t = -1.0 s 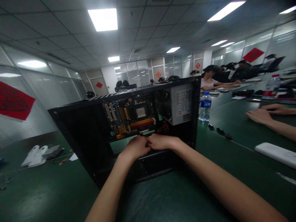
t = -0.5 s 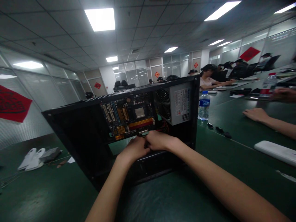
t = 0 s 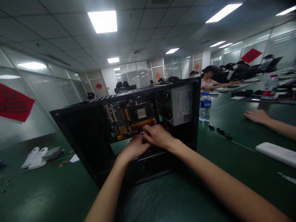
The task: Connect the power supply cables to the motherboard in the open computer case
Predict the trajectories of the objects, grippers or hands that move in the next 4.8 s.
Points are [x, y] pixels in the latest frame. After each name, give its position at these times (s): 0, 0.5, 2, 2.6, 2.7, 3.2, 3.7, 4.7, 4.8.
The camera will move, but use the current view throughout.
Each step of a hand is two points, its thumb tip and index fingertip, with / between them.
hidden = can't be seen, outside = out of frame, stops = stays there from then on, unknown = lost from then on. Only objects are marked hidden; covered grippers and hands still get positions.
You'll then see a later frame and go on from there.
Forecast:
multicolored power cable bundle with black connector: hidden [144, 154] [143, 134] [146, 132] [145, 137] [156, 161] [167, 157] [167, 160] [168, 160]
left hand: [150, 143]/[153, 142] [133, 160]/[143, 150] [131, 137]/[131, 118] [137, 137]/[140, 115] [138, 137]/[141, 110] [145, 153]/[158, 141] [159, 205]/[181, 186] [154, 206]/[161, 178] [157, 206]/[162, 179]
right hand: [146, 132]/[145, 132] [146, 130]/[143, 131] [137, 127]/[141, 139] [140, 125]/[145, 138] [137, 133]/[144, 144] [140, 155]/[144, 165] [155, 197]/[154, 189] [152, 191]/[158, 187] [153, 191]/[159, 188]

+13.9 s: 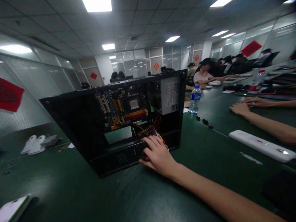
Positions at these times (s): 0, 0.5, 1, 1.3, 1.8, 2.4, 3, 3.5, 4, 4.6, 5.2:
multicolored power cable bundle with black connector: [158, 137] [159, 137] [157, 136] [159, 143] [150, 148] [139, 123] [137, 127] [134, 134] [131, 133] [132, 127] [134, 135]
right hand: [140, 159]/[145, 152] [142, 161]/[146, 153] [144, 167]/[150, 159] [152, 165]/[150, 161] [142, 126]/[146, 146] [133, 93]/[123, 117] [130, 98]/[122, 124] [121, 108]/[127, 138] [118, 115]/[130, 135] [127, 109]/[125, 121] [126, 128]/[122, 125]

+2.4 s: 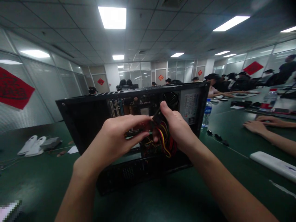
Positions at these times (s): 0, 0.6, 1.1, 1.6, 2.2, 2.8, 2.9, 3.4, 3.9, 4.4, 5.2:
multicolored power cable bundle with black connector: [163, 134] [161, 139] [158, 148] [153, 146] [153, 139] [151, 148] [150, 147] [145, 144] [145, 146] stops
left hand: [147, 135]/[152, 120] [146, 131]/[145, 122] [157, 149]/[154, 116] [158, 158]/[151, 129] [149, 149]/[149, 123] [142, 140]/[143, 124] [142, 138]/[143, 125] [140, 139]/[138, 145] [141, 140]/[141, 145] [143, 137]/[141, 142] [143, 138]/[142, 142]
right hand: [160, 101]/[142, 126] [158, 105]/[140, 134] [148, 116]/[147, 151] [144, 124]/[150, 148] [150, 117]/[143, 131] [142, 139]/[138, 135] [143, 137]/[138, 133] [150, 134]/[146, 131] [148, 136]/[146, 136] stops

